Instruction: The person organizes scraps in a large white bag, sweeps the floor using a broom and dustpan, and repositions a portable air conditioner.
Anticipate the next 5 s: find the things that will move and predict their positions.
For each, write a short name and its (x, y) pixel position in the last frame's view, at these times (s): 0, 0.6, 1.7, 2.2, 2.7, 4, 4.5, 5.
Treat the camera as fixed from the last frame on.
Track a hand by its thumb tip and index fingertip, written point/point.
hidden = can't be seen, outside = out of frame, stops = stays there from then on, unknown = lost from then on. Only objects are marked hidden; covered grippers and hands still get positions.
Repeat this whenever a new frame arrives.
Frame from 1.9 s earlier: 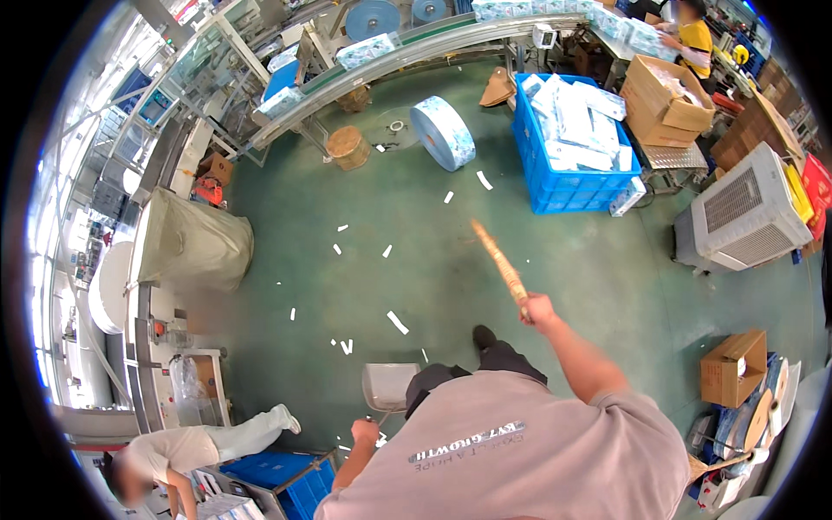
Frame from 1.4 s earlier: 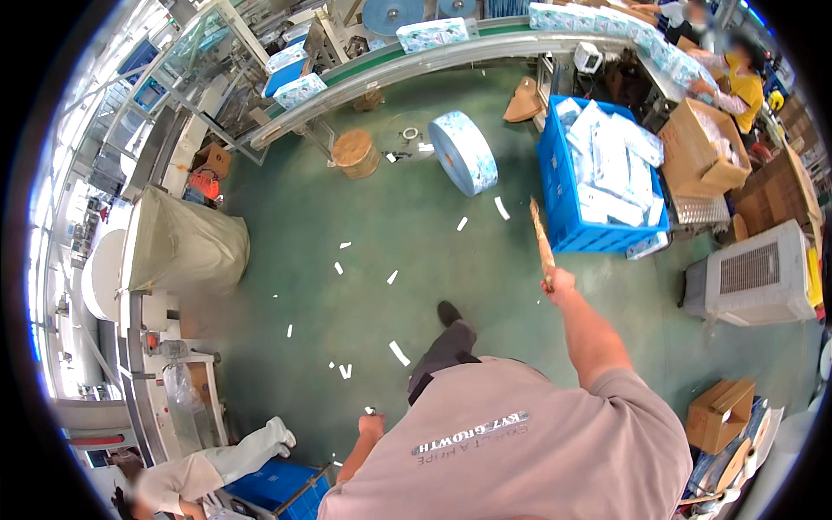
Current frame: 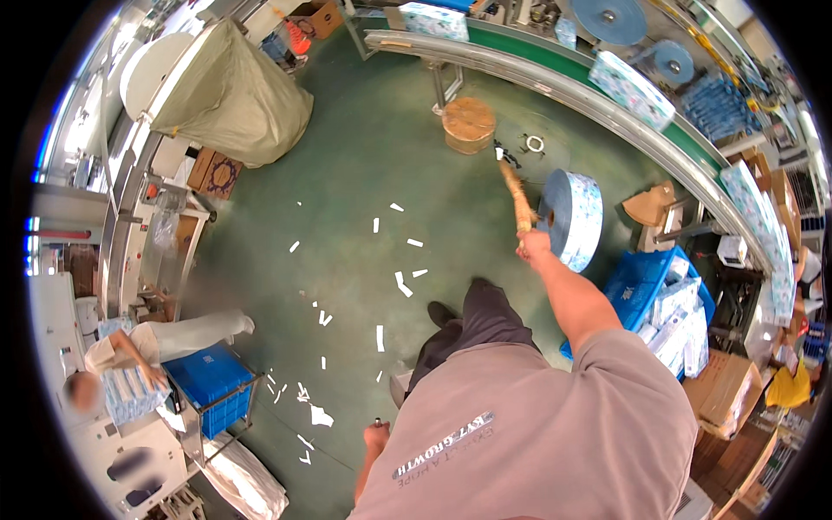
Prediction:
straw hand broom: (517, 198) (462, 171) (384, 233) (348, 198) (286, 265) (280, 299) (393, 280) (354, 322)
long-handled metal dustpan: (402, 386) (422, 375) (422, 351) (368, 355) (320, 377) (375, 421) (357, 453) (388, 475)
left hand: (387, 425)/(383, 432) (431, 441)/(435, 447) (431, 407)/(437, 411) (387, 414)/(392, 421) (359, 423)/(364, 430) (399, 467)/(404, 469) (398, 495)/(399, 495) (401, 516)/(405, 518)
right hand: (516, 233)/(518, 234) (469, 202)/(472, 203) (414, 242)/(417, 242) (374, 222)/(377, 221) (309, 247)/(312, 246) (317, 274)/(316, 272) (389, 279)/(397, 282) (362, 345)/(371, 345)

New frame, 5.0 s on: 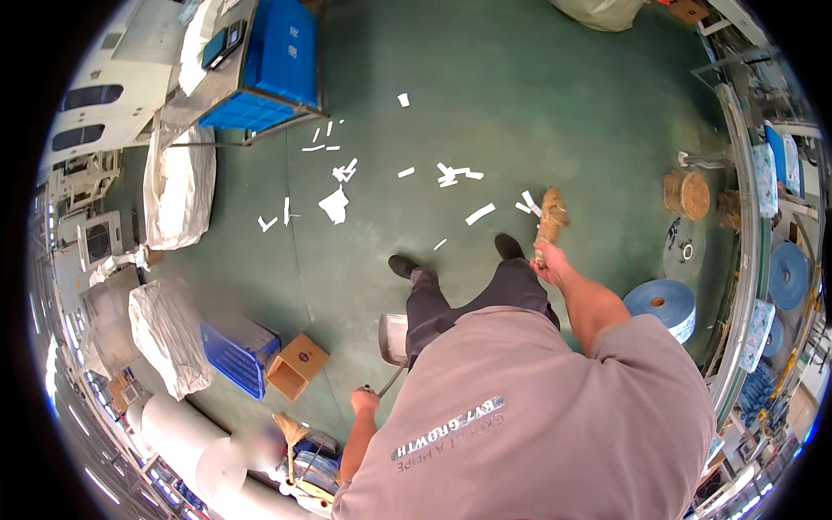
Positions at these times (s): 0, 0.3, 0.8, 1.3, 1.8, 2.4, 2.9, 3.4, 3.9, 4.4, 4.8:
straw hand broom: (551, 221) (461, 213) (326, 197) (357, 105) (288, 162) (266, 206) (364, 262) (299, 246) (230, 235) (223, 251) (213, 251)
long-handled metal dustpan: (394, 338) (372, 333) (331, 324) (292, 298) (264, 255) (242, 256) (244, 293) (220, 282) (212, 240) stops
pile of white paper scraps: (335, 200) (335, 200) (335, 200) (335, 200) (335, 200) (335, 200) (335, 200) (335, 200) (276, 215) (250, 234) (250, 232)
left hand: (372, 387)/(371, 390) (354, 395)/(356, 400) (324, 384)/(326, 389) (263, 353)/(264, 357) (237, 315)/(237, 316) (218, 308)/(217, 308) (200, 309)/(200, 310) (193, 299)/(194, 299) (206, 258)/(209, 256) (200, 274)/(205, 274) (205, 274)/(209, 274)
right hand: (536, 242)/(537, 249) (437, 240)/(443, 243) (348, 226)/(355, 222) (347, 132)/(354, 135) (300, 199)/(309, 193) (278, 250)/(287, 243) (342, 307)/(351, 305) (289, 271)/(292, 275) (226, 275)/(233, 274) (223, 306)/(231, 296) (208, 282)/(212, 280)

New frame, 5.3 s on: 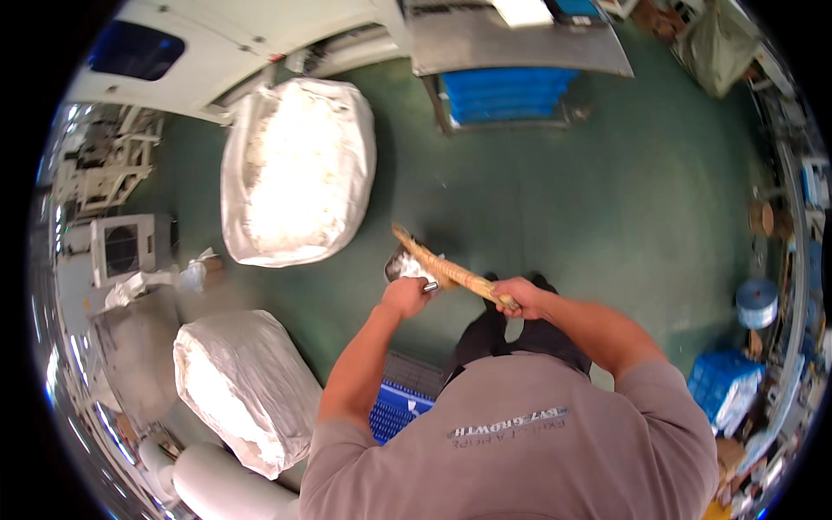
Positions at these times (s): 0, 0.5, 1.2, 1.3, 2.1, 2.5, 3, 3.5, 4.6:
straw hand broom: (439, 266) (298, 186) (273, 134) (256, 172) (250, 321) (229, 347) (311, 341) (311, 341) hidden
long-handled metal dustpan: (406, 269) (235, 212) (201, 252) (219, 303) (293, 351) (280, 358) (271, 366) hidden hidden
pile of white paper scraps: (413, 268) (273, 208) hidden hidden hidden hidden hidden hidden hidden
left hand: (429, 294)/(422, 291) (339, 213)/(326, 223) (245, 209)/(246, 222) (230, 244)/(237, 257) (272, 378)/(283, 379) (285, 362)/(292, 367) (271, 353)/(280, 356) (218, 334)/(222, 336) (174, 276)/(179, 280)
right hand: (491, 293)/(486, 295) (388, 208)/(378, 207) (385, 110)/(373, 118) (368, 115)/(360, 128) (259, 297)/(269, 298) (232, 342)/(241, 342) (233, 235)/(236, 232) (216, 242)/(219, 239) (170, 204)/(174, 202)

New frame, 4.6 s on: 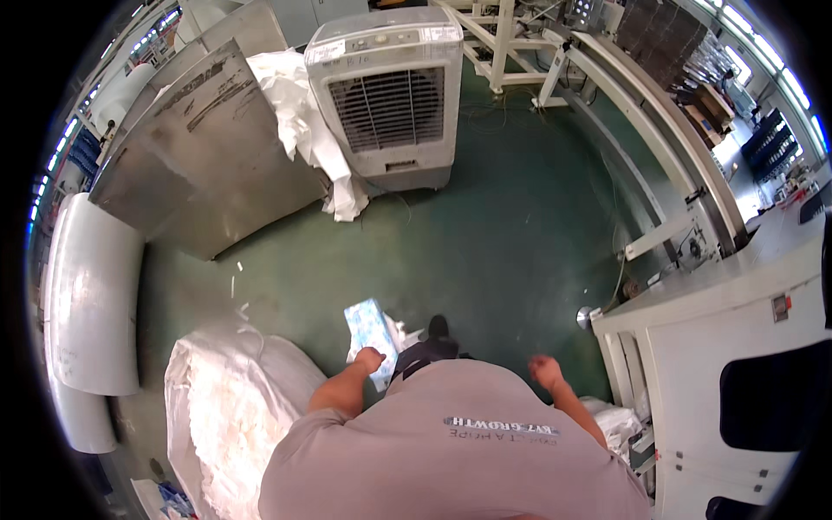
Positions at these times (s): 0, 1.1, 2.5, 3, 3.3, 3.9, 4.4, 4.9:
grey portable air cooler: (390, 107) (390, 107) (407, 86) (401, 83) (397, 92) (420, 95) (459, 113) (465, 130)
left hand: (388, 355)/(382, 360) (386, 276)/(386, 286) (333, 261)/(334, 268) (314, 90)/(317, 98) (312, 89)/(316, 95) (333, 105)/(342, 102) (356, 118)/(367, 120) (364, 147)/(378, 152)
right hand: (531, 369)/(531, 368) (483, 59)/(486, 59) (460, 27)/(477, 19) (455, 30)/(471, 24) (457, 34)/(472, 28) (500, 50)/(509, 44) (544, 75)/(552, 70) (561, 89)/(569, 78)

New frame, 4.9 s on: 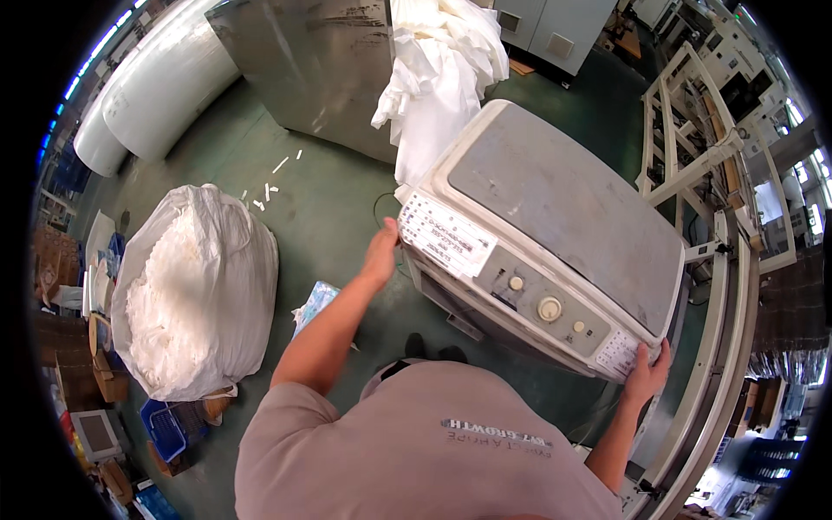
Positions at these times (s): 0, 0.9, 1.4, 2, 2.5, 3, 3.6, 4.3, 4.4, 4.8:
grey portable air cooler: (543, 253) (539, 240) (543, 242) (468, 213) (346, 195) (293, 222) (283, 253) (282, 249) (281, 248) (246, 224)
left hand: (387, 219)/(410, 226) (417, 111)/(433, 136) (560, 136)/(546, 121) (458, 93)/(434, 89) (374, 95)/(359, 98) (304, 115)/(294, 115) (306, 115)/(297, 111) (178, 213)/(154, 227) (168, 219)/(149, 237) (163, 231)/(140, 256)
right hand: (646, 345)/(669, 338) (649, 335)/(659, 324) (650, 333)/(658, 321) (601, 270)/(603, 258) (420, 239)/(452, 216) (385, 194)/(387, 188) (324, 145)/(326, 156) (359, 140)/(357, 110) (351, 134)/(351, 106) (279, 91)/(287, 81)

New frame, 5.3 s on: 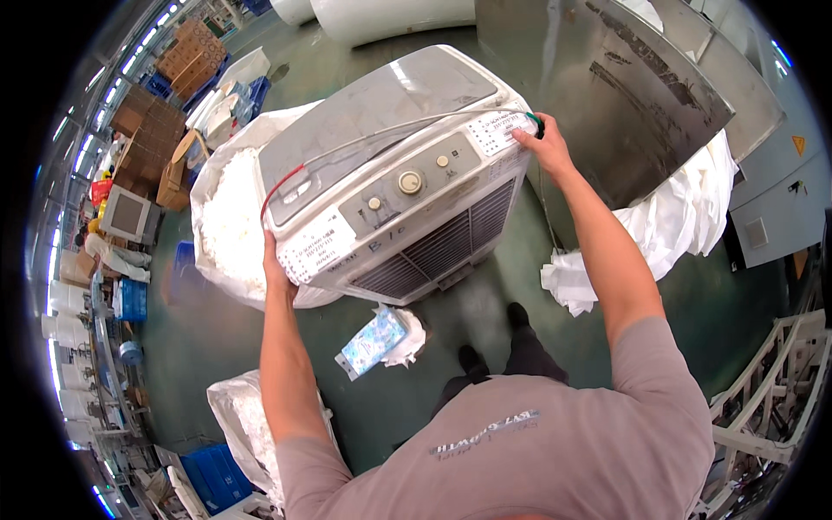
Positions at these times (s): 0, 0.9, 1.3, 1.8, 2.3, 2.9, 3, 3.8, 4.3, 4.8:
grey portable air cooler: (403, 188) (429, 149) (477, 125) (467, 120) stops
left hand: (268, 231)/(291, 224) (323, 191)/(336, 187) (364, 116)/(376, 118) (353, 86)/(354, 105) (460, 432)/(455, 438) (439, 431)/(438, 429) (435, 430)/(435, 429) (448, 447)/(453, 447) (456, 450)/(460, 449) (492, 456)/(493, 455)
right hand: (515, 129)/(532, 114) (558, 85)/(556, 85) (587, 85)/(597, 83) (575, 99)/(590, 92) (577, 294)/(576, 296) (420, 255)/(424, 249) (405, 286)/(407, 280) (405, 306)/(405, 299) (390, 331)/(391, 323) (363, 384)/(361, 376)

